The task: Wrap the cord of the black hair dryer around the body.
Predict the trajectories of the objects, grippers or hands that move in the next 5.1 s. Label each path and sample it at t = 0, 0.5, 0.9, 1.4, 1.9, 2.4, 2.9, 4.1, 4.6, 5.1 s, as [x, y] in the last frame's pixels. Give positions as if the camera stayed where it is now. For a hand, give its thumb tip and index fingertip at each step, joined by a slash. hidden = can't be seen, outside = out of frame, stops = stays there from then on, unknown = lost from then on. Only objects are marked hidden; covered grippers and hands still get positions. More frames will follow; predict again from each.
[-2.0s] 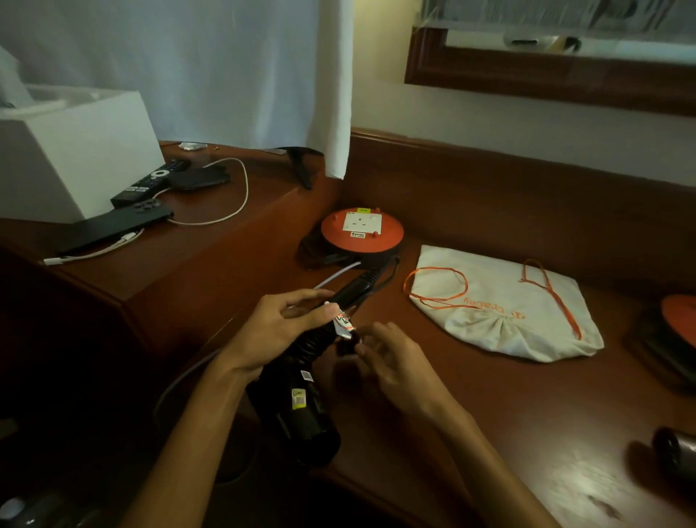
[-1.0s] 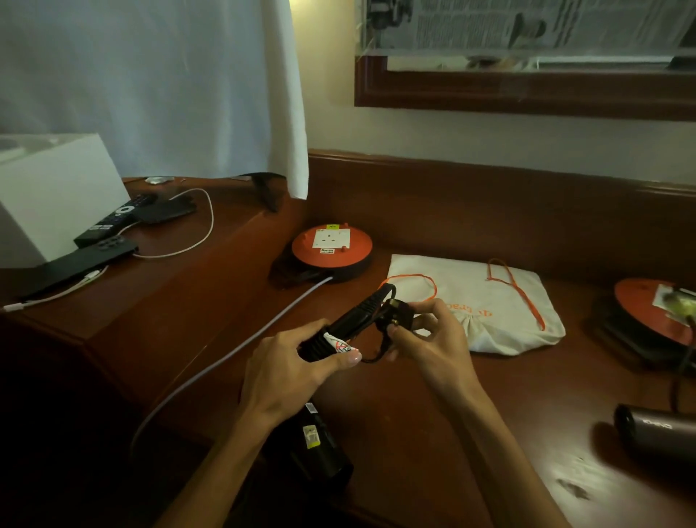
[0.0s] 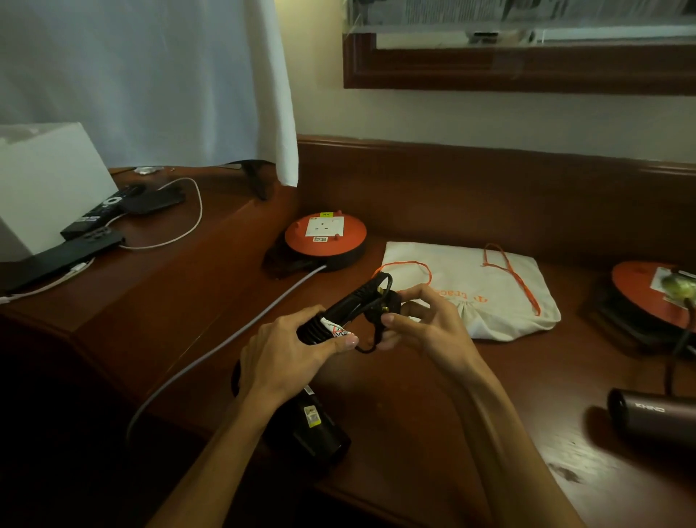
black hair dryer with cord: [307, 376] [311, 374] [316, 373] [314, 372] [328, 370] [334, 356] [335, 358] [329, 358] [314, 357] [309, 351]
left hand: [358, 337]/[326, 305] [361, 337]/[333, 312] [360, 335]/[333, 308] [355, 329]/[325, 302] [368, 319]/[350, 316] [365, 292]/[366, 282] [367, 272]/[355, 312] [366, 277]/[367, 315] [377, 315]/[361, 328] [312, 348]/[279, 309]
right hand: [385, 320]/[394, 305] [386, 315]/[392, 301] [385, 308]/[400, 298] [380, 303]/[382, 299] [398, 298]/[383, 287] [393, 294]/[383, 280] [395, 297]/[388, 276] [399, 303]/[392, 277] [415, 350]/[418, 314] [373, 331]/[366, 311]

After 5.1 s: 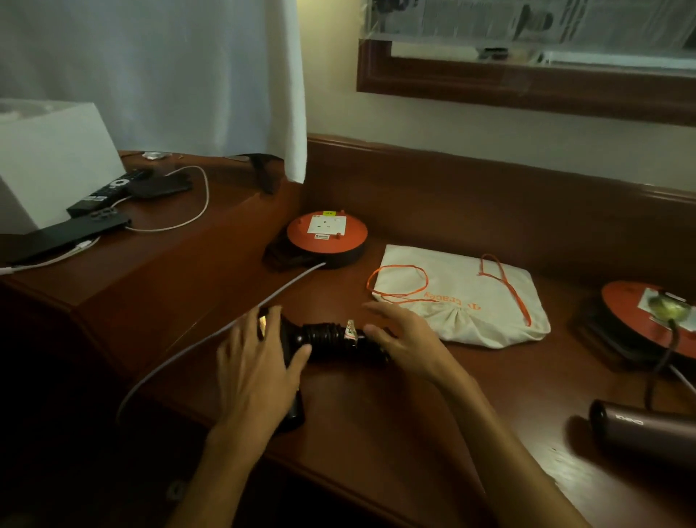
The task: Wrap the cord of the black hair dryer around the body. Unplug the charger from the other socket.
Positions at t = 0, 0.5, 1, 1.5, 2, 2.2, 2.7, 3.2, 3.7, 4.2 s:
black hair dryer with cord: [302, 346] [329, 326] [326, 314] [334, 305] [311, 298] stops
left hand: [308, 340]/[278, 301] [308, 307]/[306, 273] [327, 274]/[335, 257] [330, 270]/[340, 250] [580, 382]/[585, 372] outside outside/[676, 273] [678, 321]/[665, 284] [655, 335]/[627, 278] [606, 316]/[592, 259]
right hand: [369, 329]/[363, 309] [334, 322]/[347, 299] [317, 309]/[341, 278] [329, 302]/[348, 278] [669, 442]/[674, 398] outside outside outside [655, 300]/[682, 291] [643, 294]/[657, 275]

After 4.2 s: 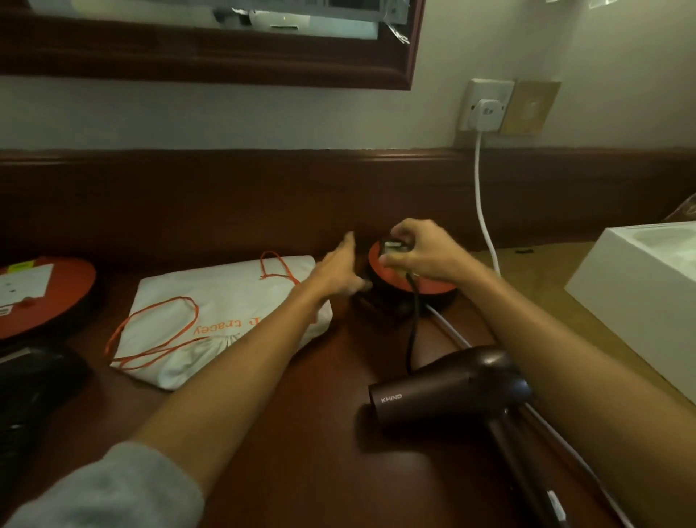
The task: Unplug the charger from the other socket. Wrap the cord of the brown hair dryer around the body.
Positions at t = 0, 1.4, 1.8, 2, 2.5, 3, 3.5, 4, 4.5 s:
brown hair dryer with cord: [478, 396] [437, 414] [255, 483] [241, 449] [234, 420] [253, 413] [260, 408] [283, 423] [266, 446]
left hand: [371, 284]/[349, 231] [372, 487]/[359, 443] [317, 486]/[306, 374] [281, 453]/[278, 398] [236, 398]/[240, 353] [268, 407]/[236, 330] [268, 413]/[260, 381] [296, 455]/[307, 390] [310, 443]/[314, 375]
right hand: [381, 260]/[391, 235] [499, 515]/[512, 481] [295, 511]/[300, 448] [260, 441]/[274, 333] [244, 494]/[233, 432] [271, 486]/[286, 494] [297, 449]/[306, 465] [348, 383]/[364, 387] [307, 456]/[306, 487]

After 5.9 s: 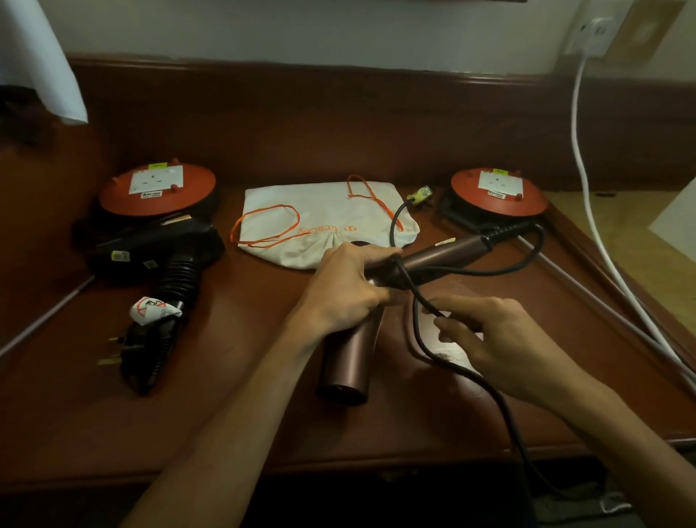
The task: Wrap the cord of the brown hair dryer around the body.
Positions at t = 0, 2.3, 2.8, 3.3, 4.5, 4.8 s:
brown hair dryer with cord: [370, 285] [336, 297] [351, 311] [341, 303] [307, 290] [306, 298]
left hand: [399, 295]/[412, 260] [383, 294]/[378, 263] [409, 314]/[404, 273] [383, 295]/[397, 262] [341, 271]/[342, 248] [352, 308]/[345, 262]

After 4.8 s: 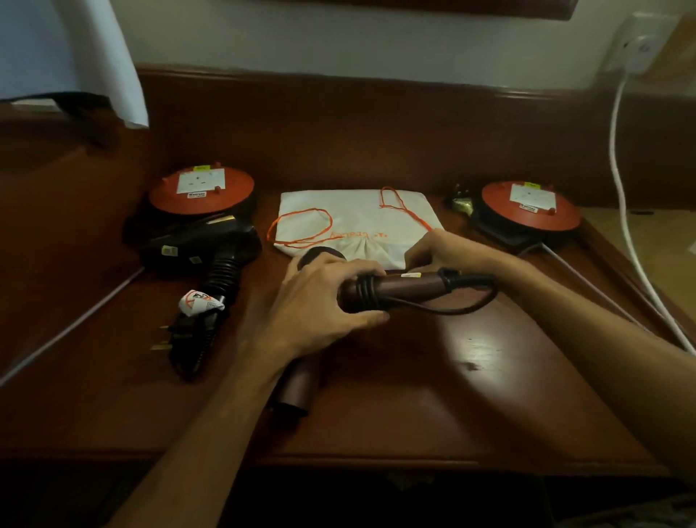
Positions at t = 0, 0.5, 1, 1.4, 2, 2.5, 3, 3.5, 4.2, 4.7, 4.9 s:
brown hair dryer with cord: [341, 300] [344, 304] [335, 292] [338, 298] [336, 317] [359, 319] [356, 323] [347, 321] [355, 334] [346, 328] [355, 328]
left hand: [389, 312]/[382, 268] [396, 308]/[389, 253] [386, 286]/[381, 243] [403, 292]/[387, 259] [391, 324]/[388, 279] [425, 322]/[421, 281] [402, 327]/[416, 292] [409, 311]/[411, 277] [419, 350]/[408, 279] [409, 346]/[405, 265] [409, 350]/[419, 275]
right hand: [409, 280]/[416, 284] [395, 274]/[397, 289] [412, 306]/[376, 286] [433, 353]/[411, 310] [415, 312]/[411, 312] [416, 307]/[421, 328] [423, 395]/[399, 364] [434, 361]/[408, 333] [414, 299]/[425, 314] [411, 308]/[423, 328] [406, 304]/[417, 322]

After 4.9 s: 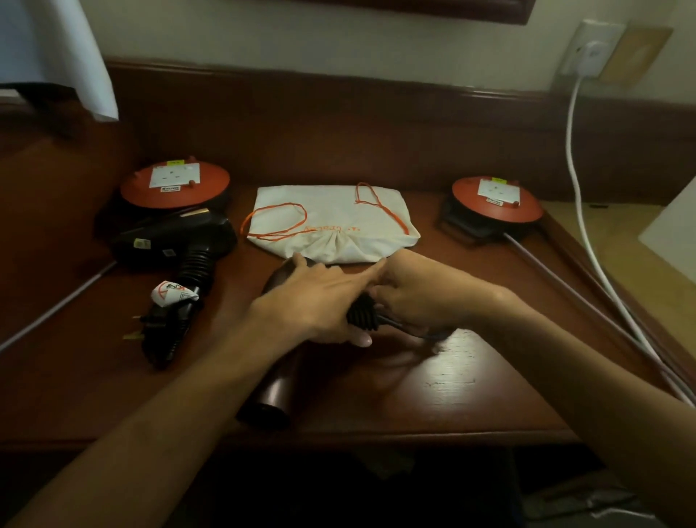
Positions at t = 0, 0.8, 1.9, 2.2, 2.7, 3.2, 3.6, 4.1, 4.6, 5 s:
brown hair dryer with cord: [326, 314] [325, 297] [316, 307] [323, 318] [318, 311] [324, 317] [325, 317] [326, 306] [326, 302] [317, 297]
left hand: [378, 333]/[387, 263] [378, 313]/[373, 270] [366, 295]/[366, 272] [383, 321]/[381, 289] [396, 298]/[391, 264] [392, 300]/[388, 278] [392, 333]/[379, 308] [380, 307]/[376, 279] [387, 312]/[380, 289] [374, 303]/[370, 289]
right hand: [374, 289]/[385, 306] [384, 299]/[368, 276] [390, 314]/[389, 313] [391, 304]/[405, 307] [376, 292]/[378, 303] [398, 328]/[379, 307] [402, 339]/[383, 298] [407, 330]/[396, 293] [433, 294]/[427, 260] [410, 309]/[413, 260]

